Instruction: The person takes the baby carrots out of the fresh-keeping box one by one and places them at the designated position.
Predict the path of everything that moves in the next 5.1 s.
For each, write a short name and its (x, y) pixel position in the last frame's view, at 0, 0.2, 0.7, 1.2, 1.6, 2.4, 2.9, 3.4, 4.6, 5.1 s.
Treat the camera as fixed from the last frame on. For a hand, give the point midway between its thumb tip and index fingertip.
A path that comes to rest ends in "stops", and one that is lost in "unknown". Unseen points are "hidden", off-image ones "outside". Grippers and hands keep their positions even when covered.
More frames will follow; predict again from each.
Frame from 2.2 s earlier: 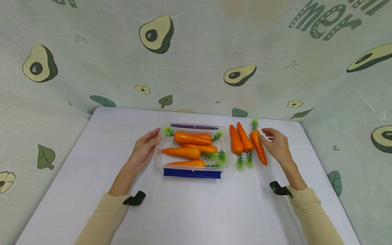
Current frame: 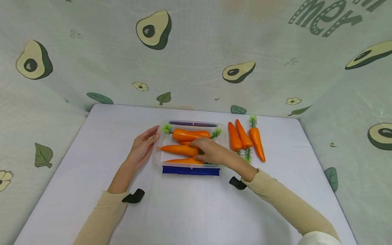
light orange toy carrot with green leaves: (181, 150) (181, 150) (181, 150) (184, 150) (187, 146) (200, 134) (215, 121) (234, 118) (268, 126) (269, 132)
right hand: (190, 153) (189, 153) (189, 151) (192, 152) (194, 150) (209, 139) (225, 129) (243, 126) (276, 135) (277, 140)

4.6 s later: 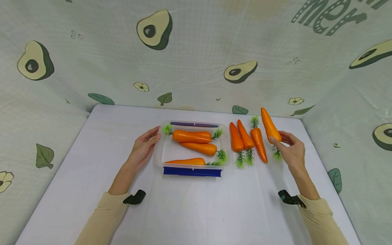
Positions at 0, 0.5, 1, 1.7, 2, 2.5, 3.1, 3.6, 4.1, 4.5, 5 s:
light orange toy carrot with green leaves: (270, 127) (271, 133) (269, 136) stops
right hand: (279, 136) (279, 141) (276, 142) (276, 142) (279, 141) (276, 133) (261, 129) (237, 132) (214, 140) (202, 148) (195, 156)

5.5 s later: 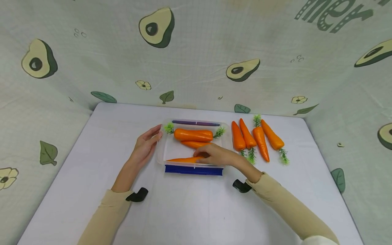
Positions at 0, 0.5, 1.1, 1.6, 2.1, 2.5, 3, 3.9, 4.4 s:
light orange toy carrot with green leaves: (188, 161) (188, 160) (191, 155) (199, 145) (206, 135) (220, 131) (242, 132) (262, 155) (265, 163)
right hand: (196, 162) (196, 162) (199, 157) (206, 148) (215, 141) (229, 137) (251, 140) (270, 164) (274, 171)

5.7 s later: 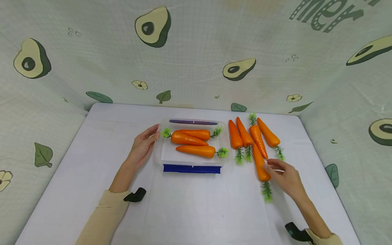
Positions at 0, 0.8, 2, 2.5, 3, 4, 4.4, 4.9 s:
orange toy carrot with green leaves: (198, 150) (198, 150) (198, 150) (198, 150) (196, 150) (196, 145) (202, 140) (214, 129)
right hand: (268, 165) (258, 147) (212, 142) (204, 148) (203, 154) (205, 150) (209, 144) (221, 137)

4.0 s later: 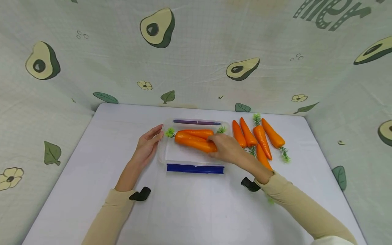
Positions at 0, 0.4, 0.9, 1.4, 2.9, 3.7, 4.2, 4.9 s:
orange toy carrot with green leaves: (200, 144) (206, 140) (218, 129) (237, 126) (279, 154) (280, 160) (281, 155) (281, 155)
right hand: (209, 150) (212, 144) (224, 137) (243, 135) (284, 165) (285, 169) (285, 166) (278, 152)

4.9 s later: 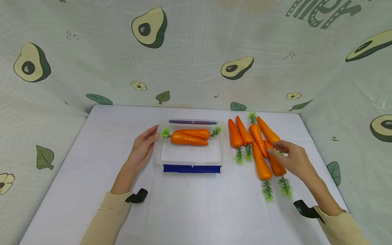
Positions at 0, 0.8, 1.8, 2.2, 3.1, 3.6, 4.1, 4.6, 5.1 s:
deep orange toy carrot with green leaves: (187, 140) (187, 140) (187, 140) (187, 140) (187, 140) (187, 140) (187, 142) (190, 139) (199, 134)
right hand: (274, 149) (249, 135) (208, 132) (193, 133) (176, 138) (174, 140) (175, 142) (177, 136) (187, 128)

